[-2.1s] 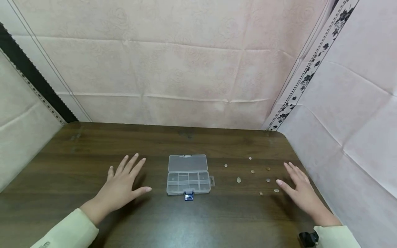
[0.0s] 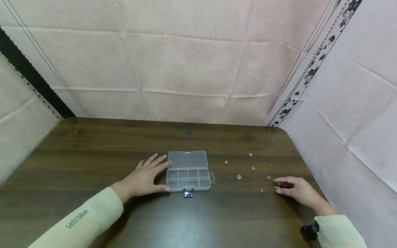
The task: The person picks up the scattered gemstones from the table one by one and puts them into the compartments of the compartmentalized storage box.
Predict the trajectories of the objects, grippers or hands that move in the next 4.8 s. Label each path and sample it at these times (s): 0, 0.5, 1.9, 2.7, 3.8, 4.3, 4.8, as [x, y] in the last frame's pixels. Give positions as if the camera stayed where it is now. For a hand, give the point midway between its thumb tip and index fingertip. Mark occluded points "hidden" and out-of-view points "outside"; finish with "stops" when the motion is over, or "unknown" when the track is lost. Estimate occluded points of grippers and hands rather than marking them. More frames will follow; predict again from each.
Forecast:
pale oval gemstone: [277, 187] [277, 187] [262, 178] [240, 171] [213, 172] [207, 172] [204, 172]
right hand: [273, 187] [274, 188] [261, 179] [238, 172] [212, 173] [206, 174] [202, 174]

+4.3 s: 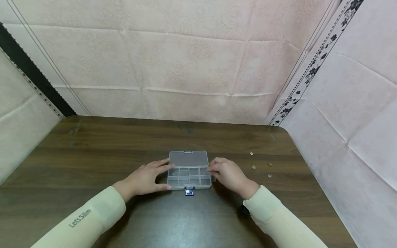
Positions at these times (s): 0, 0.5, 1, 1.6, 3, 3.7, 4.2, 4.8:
right hand: [207, 173] [203, 173] [198, 169] [197, 167] [226, 165] [244, 164] [256, 164] [266, 166]

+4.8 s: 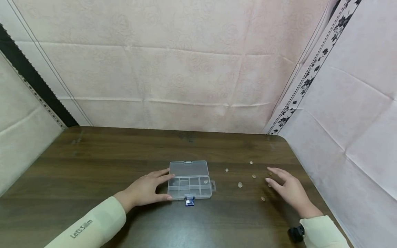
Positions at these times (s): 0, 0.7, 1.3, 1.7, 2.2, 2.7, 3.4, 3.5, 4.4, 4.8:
small translucent gemstone: [269, 184] [269, 184] [269, 184] [269, 184] [269, 184] [269, 185] [265, 181] [263, 180] [247, 176] [239, 175]
right hand: [266, 174] [266, 180] [266, 183] [265, 185] [266, 185] [265, 185] [263, 182] [261, 181] [246, 177] [238, 175]

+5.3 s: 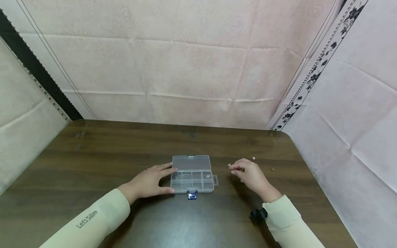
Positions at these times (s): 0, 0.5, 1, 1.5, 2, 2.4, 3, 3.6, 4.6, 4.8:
small translucent gemstone: [231, 170] [220, 170] [210, 170] [202, 172] [196, 174] [195, 174] hidden hidden hidden hidden
right hand: [229, 171] [219, 171] [208, 172] [200, 174] [194, 176] [194, 175] [190, 170] [195, 172] [221, 175] [227, 175]

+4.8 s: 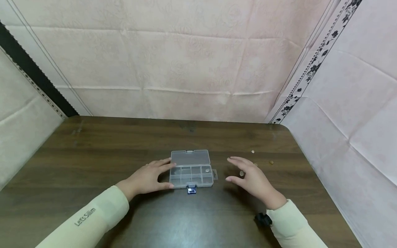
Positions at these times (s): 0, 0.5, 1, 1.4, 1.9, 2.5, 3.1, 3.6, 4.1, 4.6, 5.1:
small yellowish gemstone: [264, 187] [264, 187] [264, 187] [264, 187] [264, 187] [264, 187] [264, 187] [262, 185] [263, 185] [259, 178] [253, 169]
right hand: [226, 170] [239, 169] [249, 169] [254, 171] [256, 176] [260, 183] [260, 185] [259, 186] [260, 186] [258, 179] [251, 170]

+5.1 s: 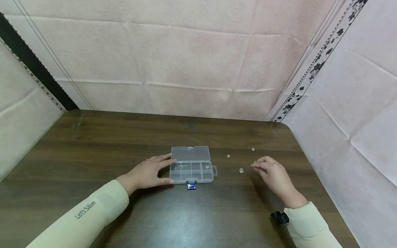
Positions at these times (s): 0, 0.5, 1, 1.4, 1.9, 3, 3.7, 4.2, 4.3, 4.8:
small yellowish gemstone: [253, 167] [239, 164] [226, 162] [216, 160] [207, 159] [188, 162] [183, 164] [182, 165] [183, 165] hidden
right hand: [251, 168] [238, 164] [225, 163] [215, 161] [206, 161] [187, 165] [182, 166] stops

